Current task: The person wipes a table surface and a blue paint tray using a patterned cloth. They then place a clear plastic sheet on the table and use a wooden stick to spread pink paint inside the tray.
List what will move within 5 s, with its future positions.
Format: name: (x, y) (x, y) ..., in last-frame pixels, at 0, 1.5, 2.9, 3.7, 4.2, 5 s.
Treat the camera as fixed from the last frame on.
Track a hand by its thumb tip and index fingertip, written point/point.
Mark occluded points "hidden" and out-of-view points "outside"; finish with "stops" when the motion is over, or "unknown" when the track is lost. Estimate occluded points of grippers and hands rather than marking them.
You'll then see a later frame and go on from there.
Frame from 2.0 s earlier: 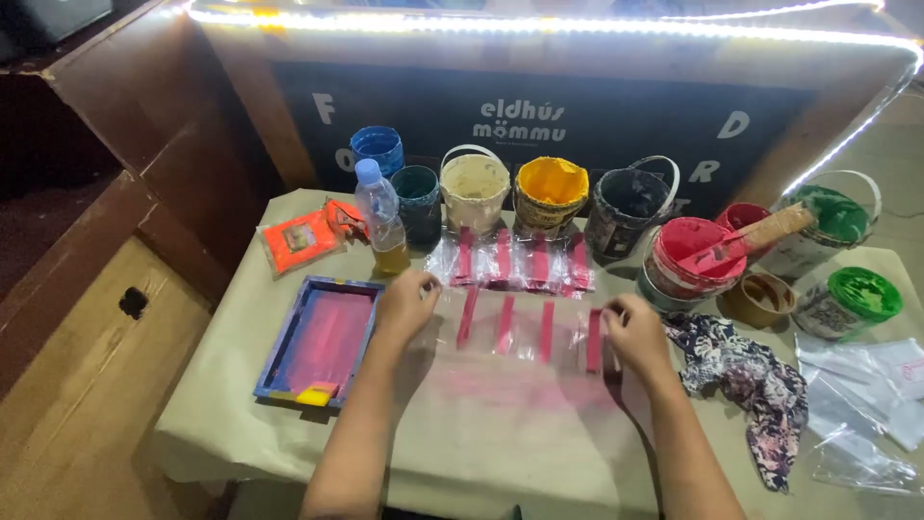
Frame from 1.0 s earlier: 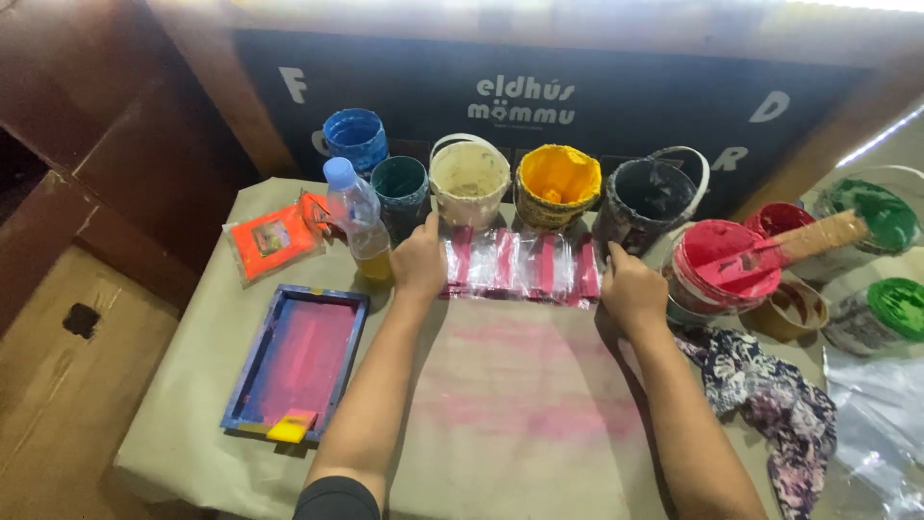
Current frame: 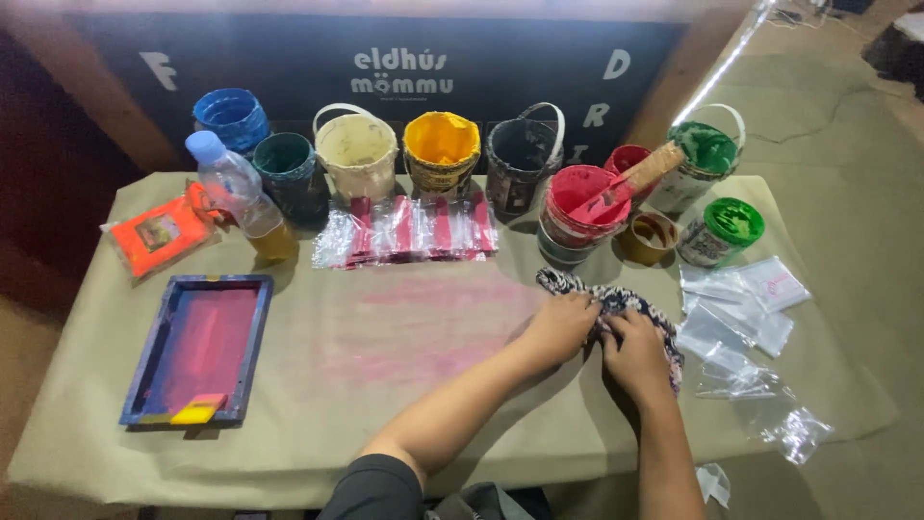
black-and-white patterned cloth: (621, 308) (558, 304) (581, 320) (560, 328) (487, 335) (494, 324)
left hand: (578, 331)/(594, 308) (470, 296)/(458, 293) (493, 310)/(485, 287) (467, 299)/(465, 286) (387, 309)/(387, 295) (394, 306)/(402, 287)
right hand: (606, 332)/(603, 321) (481, 308)/(464, 294) (512, 298)/(496, 285) (483, 299)/(474, 279) (404, 308)/(398, 288) (421, 303)/(408, 287)

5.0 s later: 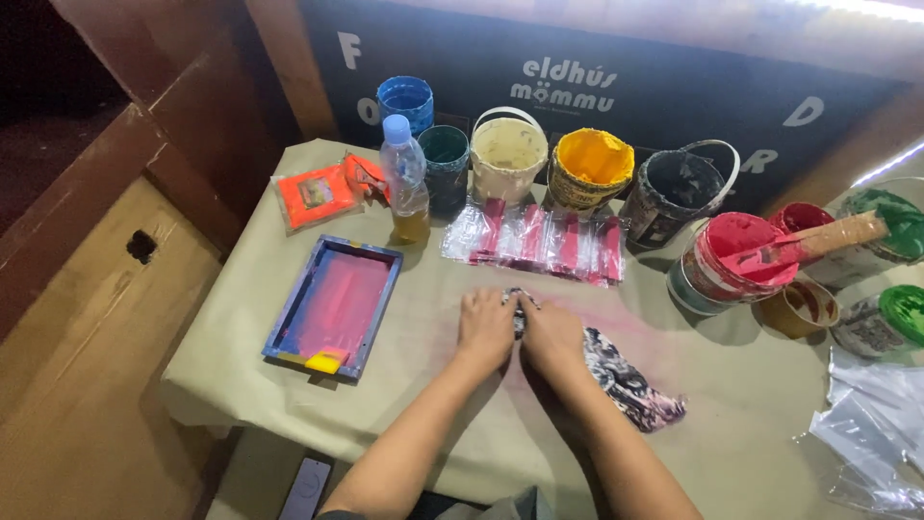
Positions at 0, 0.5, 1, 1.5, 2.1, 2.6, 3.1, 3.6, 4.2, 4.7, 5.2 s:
black-and-white patterned cloth: (596, 358) (647, 379) (617, 377) (576, 340) (551, 351) (606, 359) (592, 376) (602, 367) (638, 376) (605, 366) (582, 362)
left hand: (506, 314)/(516, 297) (565, 326)/(579, 311) (536, 311)/(546, 299) (483, 284)/(492, 271) (455, 324)/(458, 317) (507, 323)/(518, 300) (495, 347)/(503, 326) (504, 319)/(519, 303) (543, 325)/(558, 311) (496, 319)/(509, 302) (471, 330)/(479, 307)
right hand: (533, 319)/(521, 299) (595, 335)/(583, 309) (556, 325)/(555, 301) (503, 294)/(499, 273) (475, 330)/(463, 306) (542, 319)/(526, 300) (520, 342)/(508, 322) (545, 325)/(524, 301) (583, 331)/(563, 311) (537, 321)/(516, 301) (509, 324)/(487, 306)

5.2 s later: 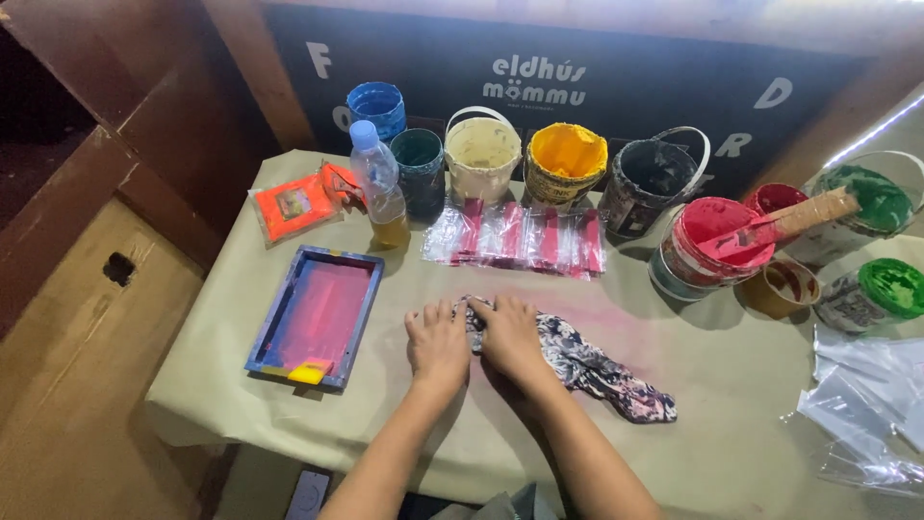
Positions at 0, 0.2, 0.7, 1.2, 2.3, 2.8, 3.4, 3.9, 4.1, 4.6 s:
black-and-white patterned cloth: (567, 355) (563, 353) (612, 379) (598, 369) (565, 391) (543, 393) (571, 401) (545, 392) (579, 408) (703, 444)
left hand: (456, 331)/(462, 307) (467, 336)/(459, 309) (536, 317)/(552, 304) (490, 326)/(495, 313) (435, 386)/(453, 359) (422, 386)/(439, 357) (435, 399)/(459, 364) (426, 388)/(439, 353) (461, 398)/(473, 358) (608, 398)/(614, 379)
right hand: (492, 323)/(470, 305) (485, 325)/(464, 306) (573, 319)/(556, 299) (527, 331)/(501, 307) (474, 382)/(460, 357) (460, 391)/(447, 357) (492, 397)/(466, 360) (467, 397)/(448, 349) (500, 397)/(481, 358) (640, 412)/(616, 376)

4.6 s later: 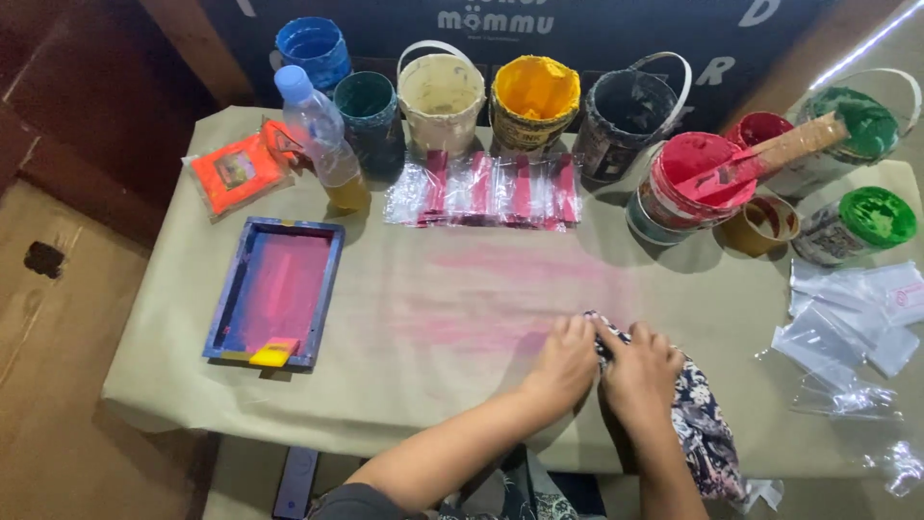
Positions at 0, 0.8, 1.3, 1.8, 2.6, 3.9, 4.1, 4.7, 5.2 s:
black-and-white patterned cloth: (681, 390) (665, 391) (606, 378) (523, 364) (681, 381) (598, 395) (689, 405) (645, 366) (640, 361)
left hand: (588, 352)/(593, 333) (563, 352)/(570, 329) (494, 355)/(503, 328) (400, 379)/(409, 350) (573, 331)/(586, 313) (462, 393)/(478, 375) (486, 387)/(504, 375) (563, 403)/(571, 352) (601, 404)/(590, 353)
right hand: (620, 362)/(596, 328) (592, 369)/(577, 324) (525, 356)/(507, 321) (451, 389)/(416, 341) (615, 349)/(593, 313) (536, 381)/(511, 364) (649, 373)/(630, 342) (587, 390)/(564, 354) (636, 392)/(629, 356)

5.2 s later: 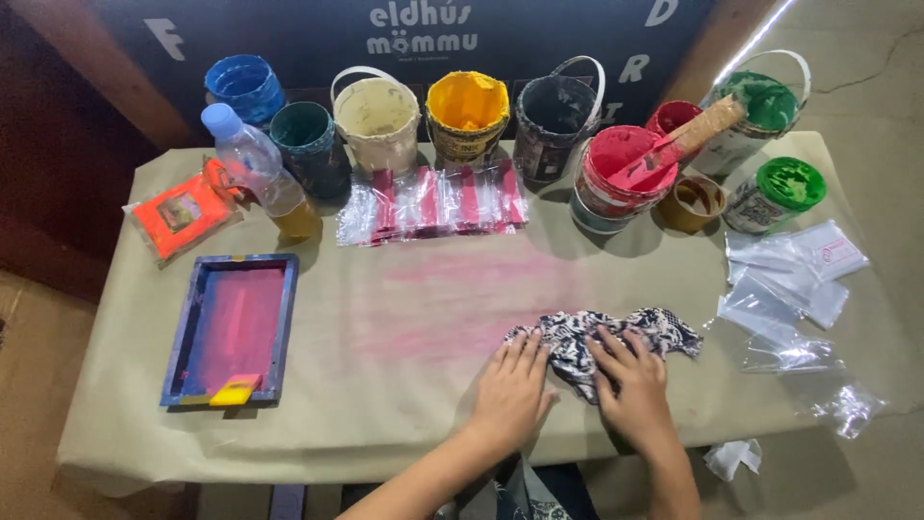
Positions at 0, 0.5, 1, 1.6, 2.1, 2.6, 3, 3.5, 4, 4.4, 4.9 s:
black-and-white patterned cloth: (595, 344) (523, 339) (400, 364) (399, 368) (473, 329) (448, 333) (366, 359) (364, 362) (491, 320) (566, 283) (545, 273)
left hand: (562, 391)/(548, 344) (518, 386)/(500, 333) (390, 386)/(362, 345) (417, 394)/(418, 355) (502, 353)/(510, 319) (479, 353)/(478, 323) (401, 368)/(388, 342) (410, 381)/(408, 348) (532, 359)/(539, 315) (600, 310)/(609, 274) (564, 292)/(577, 267)
right hand: (595, 374)/(585, 341) (513, 372)/(494, 330) (408, 393)/(370, 370) (464, 384)/(445, 359) (545, 352)/(531, 328) (508, 366)/(492, 321) (426, 371)/(400, 330) (419, 376)/(419, 338) (557, 346)/(548, 319) (615, 302)/(612, 280) (587, 286)/(588, 266)

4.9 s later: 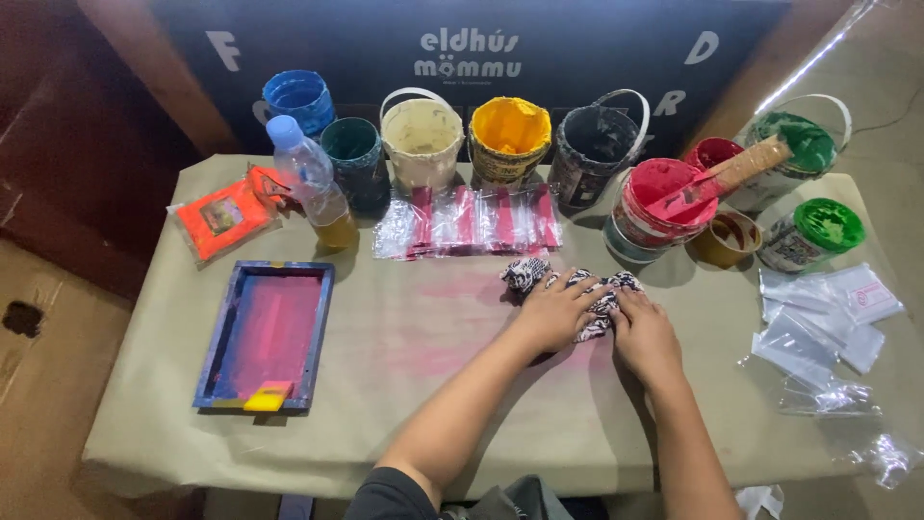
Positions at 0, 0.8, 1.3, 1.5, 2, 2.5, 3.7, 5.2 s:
black-and-white patterned cloth: (572, 295) (472, 287) (433, 292) (409, 304) (373, 343) (396, 347) (512, 310) (496, 369)
left hand: (592, 315)/(606, 290) (495, 304)/(502, 277) (456, 309)/(457, 281) (441, 324)/(439, 293) (421, 363)/(413, 326) (456, 371)/(432, 323) (561, 351)/(547, 309) (493, 391)/(513, 362)
right hand: (614, 311)/(615, 291) (518, 296)/(515, 276) (474, 306)/(477, 281) (459, 313)/(455, 286) (428, 342)/(413, 320) (422, 307)/(417, 286) (551, 277)/(543, 264) (528, 400)/(524, 365)

